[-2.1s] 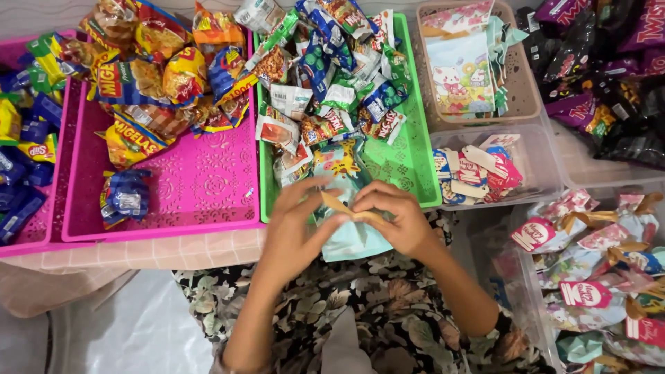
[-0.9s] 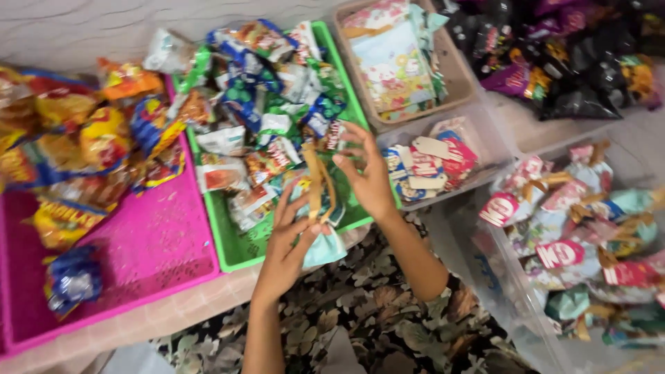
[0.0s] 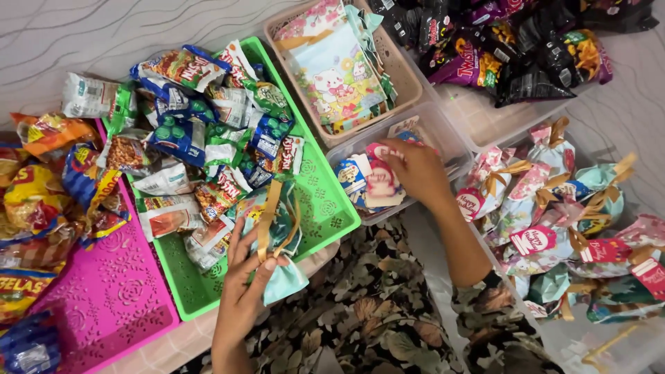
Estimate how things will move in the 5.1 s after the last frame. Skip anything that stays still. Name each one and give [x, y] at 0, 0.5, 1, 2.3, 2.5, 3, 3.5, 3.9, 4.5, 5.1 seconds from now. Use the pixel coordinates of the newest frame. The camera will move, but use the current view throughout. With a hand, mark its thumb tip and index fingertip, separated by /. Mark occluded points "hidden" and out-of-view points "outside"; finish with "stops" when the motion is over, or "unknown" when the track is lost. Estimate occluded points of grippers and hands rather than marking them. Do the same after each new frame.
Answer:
teal cartoon gift bag with gold ribbon: [272, 237] [268, 237] [255, 244] [236, 258] [236, 258] [239, 257] [241, 256] [246, 253] stops
pink Happy Birthday tag: [382, 166] [396, 151] [264, 265] [256, 307] [254, 311] [257, 305] [260, 307] [259, 309] [251, 316] [251, 316]
left hand: [273, 262]/[290, 262] [270, 263]/[284, 260] [272, 272]/[269, 264] [233, 269]/[247, 260] [229, 272]/[241, 258] [257, 275]/[252, 266] [254, 272]/[248, 268] [255, 267]/[254, 264] [222, 296]/[243, 289] [236, 309]/[235, 290]
right hand: [391, 160]/[384, 142] [396, 166]/[388, 133] [263, 259]/[252, 248] [256, 258]/[233, 252] [254, 268]/[233, 260] [260, 269]/[255, 270] [262, 268]/[257, 267] [265, 258]/[263, 254] [339, 204]/[311, 202] [306, 275]/[308, 273]

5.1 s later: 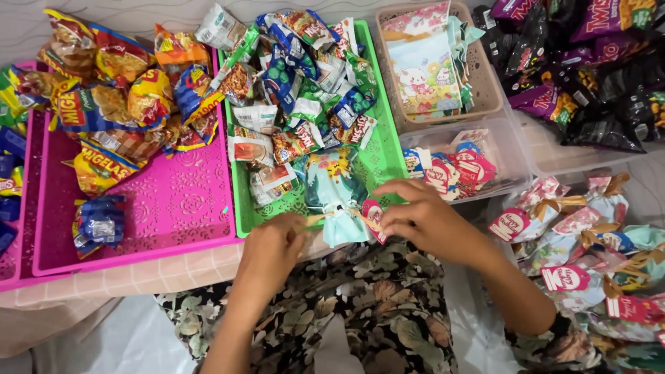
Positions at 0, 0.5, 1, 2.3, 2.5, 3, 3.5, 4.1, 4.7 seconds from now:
left hand: [306, 240]/[307, 224] [333, 212]/[341, 206] [343, 223]/[336, 206] [331, 215]/[324, 208] [336, 215]/[328, 210] [342, 221]/[339, 212] [337, 214]/[328, 217] [338, 217]/[336, 213] [301, 216]/[301, 220]
right hand: [382, 228]/[383, 229] [354, 215]/[355, 215] [341, 211]/[341, 207] [364, 200]/[362, 199] [358, 208]/[362, 212] [340, 203]/[338, 198] [354, 213]/[353, 221] [348, 221]/[345, 216] [360, 201]/[372, 198]

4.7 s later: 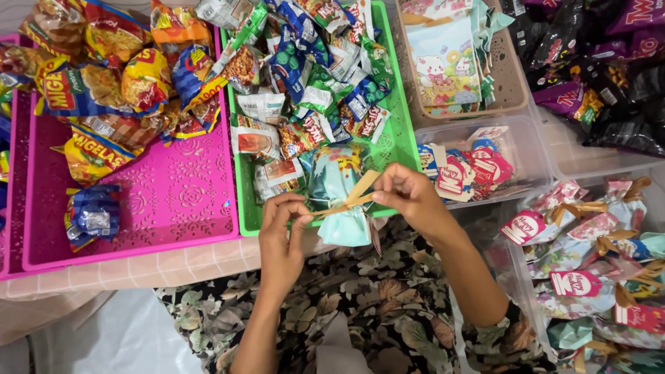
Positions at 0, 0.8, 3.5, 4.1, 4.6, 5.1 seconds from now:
teal cartoon gift bag with gold ribbon: [341, 192] [598, 357] stops
pink floral bunny gift bag: [443, 54] [443, 54] [443, 54] [443, 54] [438, 72] [440, 75]
left hand: [309, 212]/[309, 217] [289, 192]/[287, 190] [274, 176]/[275, 170] [296, 190]/[297, 178] [292, 191]/[290, 187] [290, 189]/[290, 183]
right hand: [371, 198]/[384, 195] [393, 169]/[356, 141] [618, 325]/outside [549, 88]/[559, 72] [502, 2]/outside [480, 12]/[482, 18]

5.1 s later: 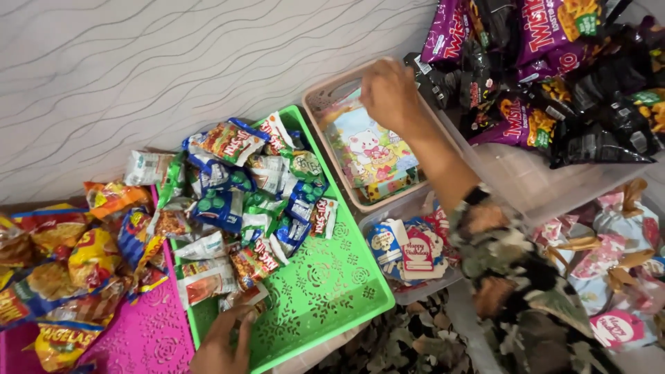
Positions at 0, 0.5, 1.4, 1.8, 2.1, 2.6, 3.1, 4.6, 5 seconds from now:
pink floral bunny gift bag: [372, 140] [362, 144] [365, 275] [339, 303] [337, 304] [334, 316] [339, 285] [354, 279] [355, 281]
left hand: [248, 321]/[247, 312] [242, 337]/[243, 321] outside/[266, 360] outside/[304, 365] outside/[305, 366] outside/[310, 367] outside [320, 357]/[325, 349] [332, 356]/[336, 351]
right hand: [366, 97]/[369, 101] [425, 184]/[430, 180] [370, 347]/[376, 307] [338, 373]/[338, 353] outside/[330, 348] outside [341, 339]/[334, 319] outside [638, 187]/outside

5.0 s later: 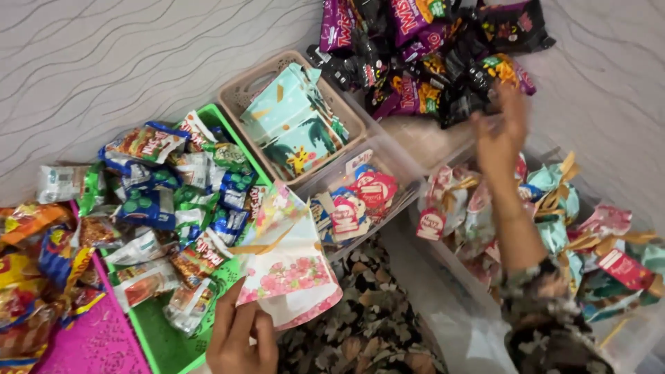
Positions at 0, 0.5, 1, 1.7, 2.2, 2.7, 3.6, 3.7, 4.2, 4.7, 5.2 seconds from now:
pink floral bunny gift bag: [286, 255] [355, 197] [334, 217] [192, 304] [192, 314] [206, 307] [220, 320] [224, 322] outside [131, 366] [174, 341]
purple and black Twisko snack bag: [499, 75] [491, 60] [463, 239] [302, 312] [280, 313] hidden hidden hidden hidden hidden hidden
small red, green and white snack packet: [199, 258] [199, 258] [199, 258] [199, 258] [199, 258] [199, 258] [199, 258] [199, 258] [222, 261] [251, 266] [287, 271]
left hand: [260, 314]/[264, 309] [334, 232]/[335, 215] [311, 255]/[307, 223] outside/[201, 355] [231, 365]/[234, 317] outside/[257, 336] outside/[227, 334] outside/[224, 341] outside outside outside/[153, 326]
right hand: [476, 118]/[494, 93] [488, 78]/[498, 43] [454, 233]/[476, 197] [286, 361]/[268, 349] [262, 361]/[241, 354] [266, 327]/[257, 319] [257, 362]/[244, 351] outside/[237, 363] [186, 296]/[164, 301] [216, 273]/[195, 264] [265, 309]/[263, 291]

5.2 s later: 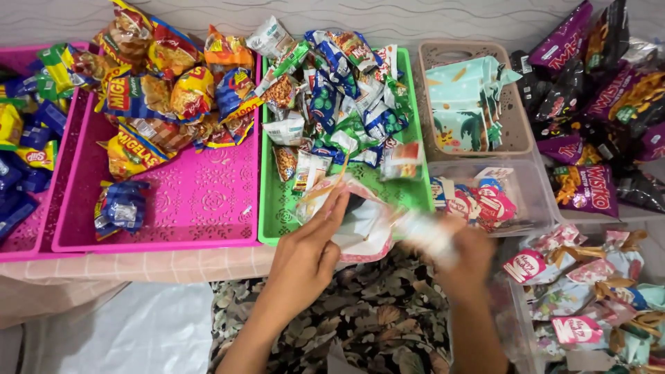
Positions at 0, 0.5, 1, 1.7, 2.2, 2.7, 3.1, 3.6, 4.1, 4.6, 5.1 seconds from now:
pink floral bunny gift bag: [348, 216] [329, 206] [325, 213] [326, 214] [304, 212] [90, 261] [51, 278] [195, 206] [227, 199] [349, 188] [341, 211]
blue and yellow Migelas noodle packet: [120, 208] [120, 208] [120, 208] [120, 208] [120, 208] [136, 197] [149, 189] [311, 122] [283, 240] [372, 240] [325, 254]
left hand: [328, 252]/[346, 194] [334, 258]/[352, 199] [344, 274]/[372, 224] [313, 262]/[328, 255] [284, 250]/[297, 223] [62, 333]/[74, 309] [35, 344]/[42, 318] [182, 248]/[176, 213] [252, 255]/[250, 237] [334, 270]/[358, 219] [313, 269]/[336, 219]
right hand: [413, 246]/[426, 232] [341, 214]/[339, 205] [321, 213]/[315, 197] [365, 254]/[349, 234] [341, 262]/[321, 251] [206, 188]/[180, 177] [148, 206]/[119, 201] [291, 144]/[303, 96] [268, 258]/[281, 239] [382, 258]/[361, 225] [340, 261]/[327, 240]

